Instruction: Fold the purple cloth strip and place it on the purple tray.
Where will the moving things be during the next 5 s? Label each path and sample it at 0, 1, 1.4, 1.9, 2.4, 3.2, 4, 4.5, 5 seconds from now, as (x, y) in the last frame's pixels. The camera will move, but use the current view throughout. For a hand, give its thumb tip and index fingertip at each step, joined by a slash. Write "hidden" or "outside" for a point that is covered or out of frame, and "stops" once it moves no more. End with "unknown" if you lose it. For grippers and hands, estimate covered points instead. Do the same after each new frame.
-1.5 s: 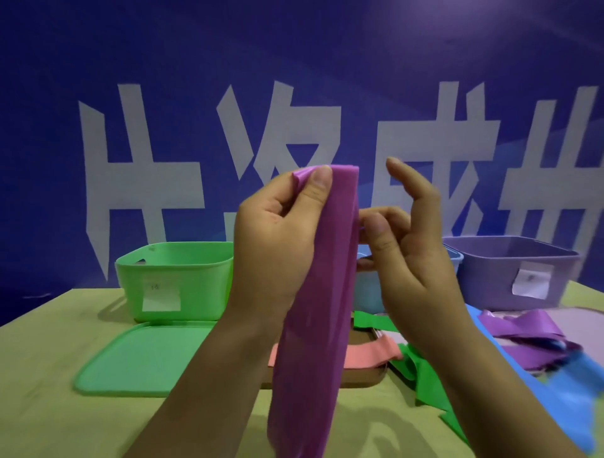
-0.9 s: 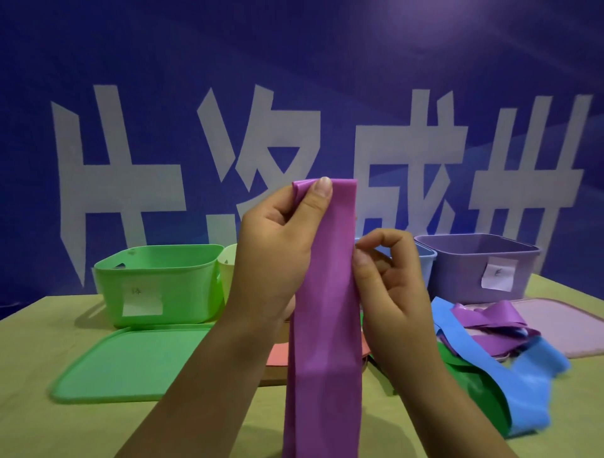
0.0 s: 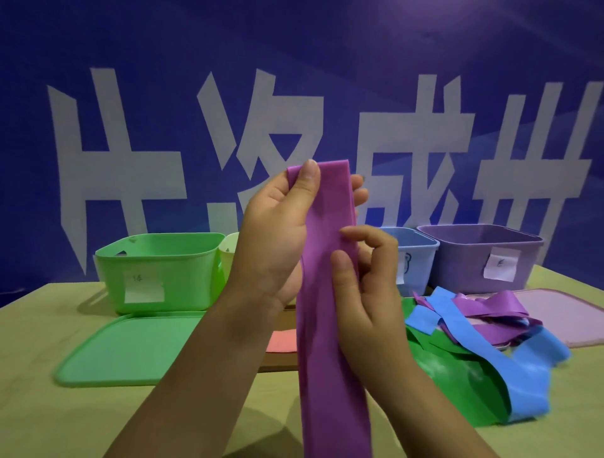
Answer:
bundle of purple strips: (326, 312) (294, 304) (290, 316) (278, 294) (294, 294) (326, 302) (334, 307) (330, 310) (333, 313)
purple strip: (491, 306) (491, 306) (491, 306) (491, 306) (491, 306) (491, 306) (499, 274) (461, 266) (406, 239)
left hand: (312, 167)/(339, 169) (284, 169)/(311, 171) (274, 175)/(283, 171) (254, 180)/(258, 167) (265, 192)/(266, 181) (324, 202)/(327, 195) (340, 211)/(325, 176) (333, 221)/(351, 208) (331, 240)/(358, 225)
right hand: (336, 257)/(336, 234) (281, 333)/(266, 338) (284, 391)/(258, 392) (302, 414)/(284, 409) (325, 402)/(306, 393) (476, 285)/(469, 278) (502, 250)/(499, 239) (472, 232)/(444, 225) (419, 201)/(411, 200)

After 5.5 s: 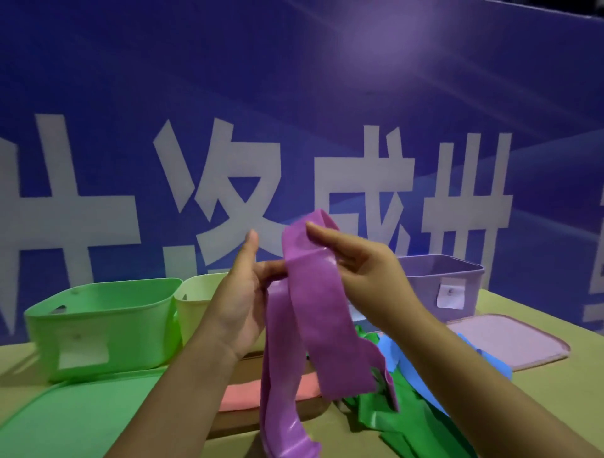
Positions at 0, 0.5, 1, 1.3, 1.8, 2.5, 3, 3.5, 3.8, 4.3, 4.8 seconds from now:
bundle of purple strips: (281, 364) (271, 354) (255, 383) (270, 414) (269, 341) (280, 329) (294, 320) (294, 320) (300, 318) (296, 321) (298, 323)
purple strip: (323, 307) (295, 313) (278, 290) (295, 289) (332, 282) (289, 306) (301, 303) (297, 304) (305, 300) (303, 303) (299, 307)
left hand: (259, 233)/(310, 268) (283, 254)/(295, 255) (272, 254)/(284, 256) (288, 271)/(295, 278) (260, 259)/(280, 245) (270, 242)/(283, 227) (262, 237)/(284, 229) (261, 236)/(285, 226) (275, 230)/(292, 228) (283, 240)/(288, 234) (270, 243)/(266, 231)
right hand: (311, 264)/(308, 220) (310, 271)/(296, 276) (298, 222)/(293, 222) (329, 210)/(325, 205) (343, 205)/(340, 199) (289, 233)/(292, 229) (301, 239)/(295, 230) (292, 236)/(292, 229) (293, 234)/(293, 228) (292, 236)/(301, 231) (302, 250)/(310, 238)

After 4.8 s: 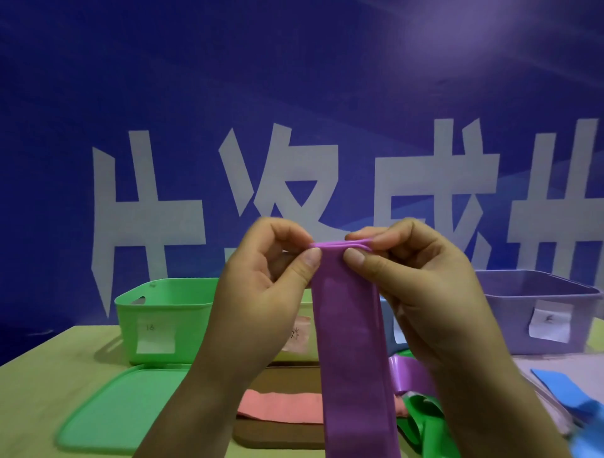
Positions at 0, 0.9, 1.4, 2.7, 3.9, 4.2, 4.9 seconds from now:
bundle of purple strips: (352, 351) (287, 357) (290, 370) (287, 344) (297, 382) (287, 366) (274, 367)
left hand: (322, 254)/(318, 240) (310, 235)/(329, 227) (288, 226)/(312, 225) (244, 217)/(267, 209) (253, 221)/(273, 217) (255, 220)/(278, 215) (226, 229)/(244, 225)
right hand: (359, 265)/(369, 250) (297, 274)/(305, 217) (277, 358)/(278, 330) (304, 422)/(319, 360) (319, 410)/(314, 393) outside/(263, 440) outside

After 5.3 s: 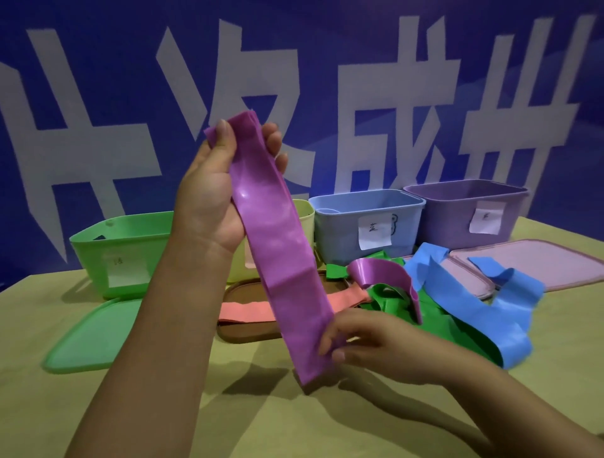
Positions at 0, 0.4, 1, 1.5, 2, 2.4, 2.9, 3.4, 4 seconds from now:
bundle of purple strips: (281, 247) (291, 270) (294, 287) (290, 273) (258, 222) (290, 213) (298, 201) (309, 193) (312, 190)
purple strip: (389, 274) (389, 274) (386, 214) (443, 169) (251, 165) (286, 163) (299, 145) (317, 129) (319, 142)
left hand: (231, 126)/(256, 122) (272, 141)/(297, 143) (295, 158)/(315, 169) (279, 151)/(300, 160) (274, 126)/(280, 114) (288, 138)/(297, 121) (279, 110)/(301, 101) (290, 121)/(304, 90) (266, 124)/(298, 113)
right hand: (329, 354)/(317, 353) (402, 297)/(403, 269) (390, 173)/(368, 148) (381, 47)/(385, 35) (268, 136)/(266, 126) (295, 126)/(292, 124) (296, 127)/(302, 114) (312, 119)/(307, 110) (302, 131)/(304, 118)

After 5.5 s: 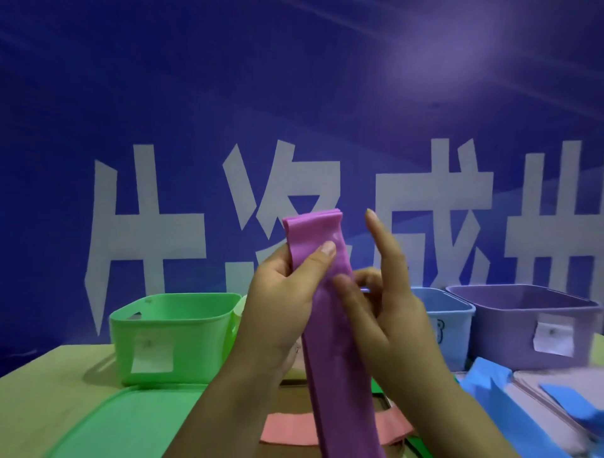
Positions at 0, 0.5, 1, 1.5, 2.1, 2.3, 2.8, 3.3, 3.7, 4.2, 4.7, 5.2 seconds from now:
bundle of purple strips: (333, 340) (352, 402) (339, 408) (338, 397) (311, 380) (303, 372) (301, 357) (294, 357) (296, 396) (279, 355) (414, 327) (603, 367)
left hand: (335, 245)/(347, 246) (348, 255)/(362, 255) (339, 255)/(350, 254) (338, 252)/(356, 244) (295, 241)/(311, 242) (284, 235)/(304, 235) (287, 227)/(309, 226) (281, 226)/(306, 223) (286, 239)/(307, 236) (240, 236)/(254, 230) (321, 278)/(321, 275) (489, 357)/(491, 340)
right hand: (334, 278)/(371, 213) (344, 441)/(335, 412) (341, 451)/(360, 421) (354, 443)/(371, 409) outside outside (323, 439)/(337, 449) outside outside/(293, 440) outside (541, 387)/(537, 333) outside

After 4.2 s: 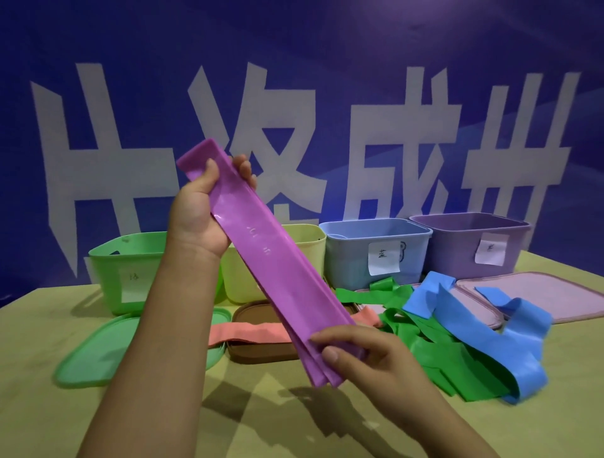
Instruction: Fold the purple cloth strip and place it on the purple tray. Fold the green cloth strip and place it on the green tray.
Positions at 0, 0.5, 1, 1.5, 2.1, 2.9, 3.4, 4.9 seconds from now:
bundle of purple strips: (269, 260) (382, 237) (520, 264) (589, 281) (580, 294) (587, 293) stops
green strip: (434, 351) (434, 351) (434, 351) (434, 351) (434, 351) (434, 351) (411, 331) (386, 293)
left hand: (222, 160)/(235, 155) (301, 201)/(302, 199) (439, 262)/(442, 249) (540, 283)/(529, 269) (541, 296)/(521, 275) (454, 338)/(445, 326) (372, 338)/(372, 332) (366, 221)/(368, 217)
right hand: (318, 354)/(308, 341) (475, 276)/(477, 238) outside/(600, 257) outside outside (472, 299)/(464, 283) (415, 302)/(411, 304) (355, 285)/(367, 269)

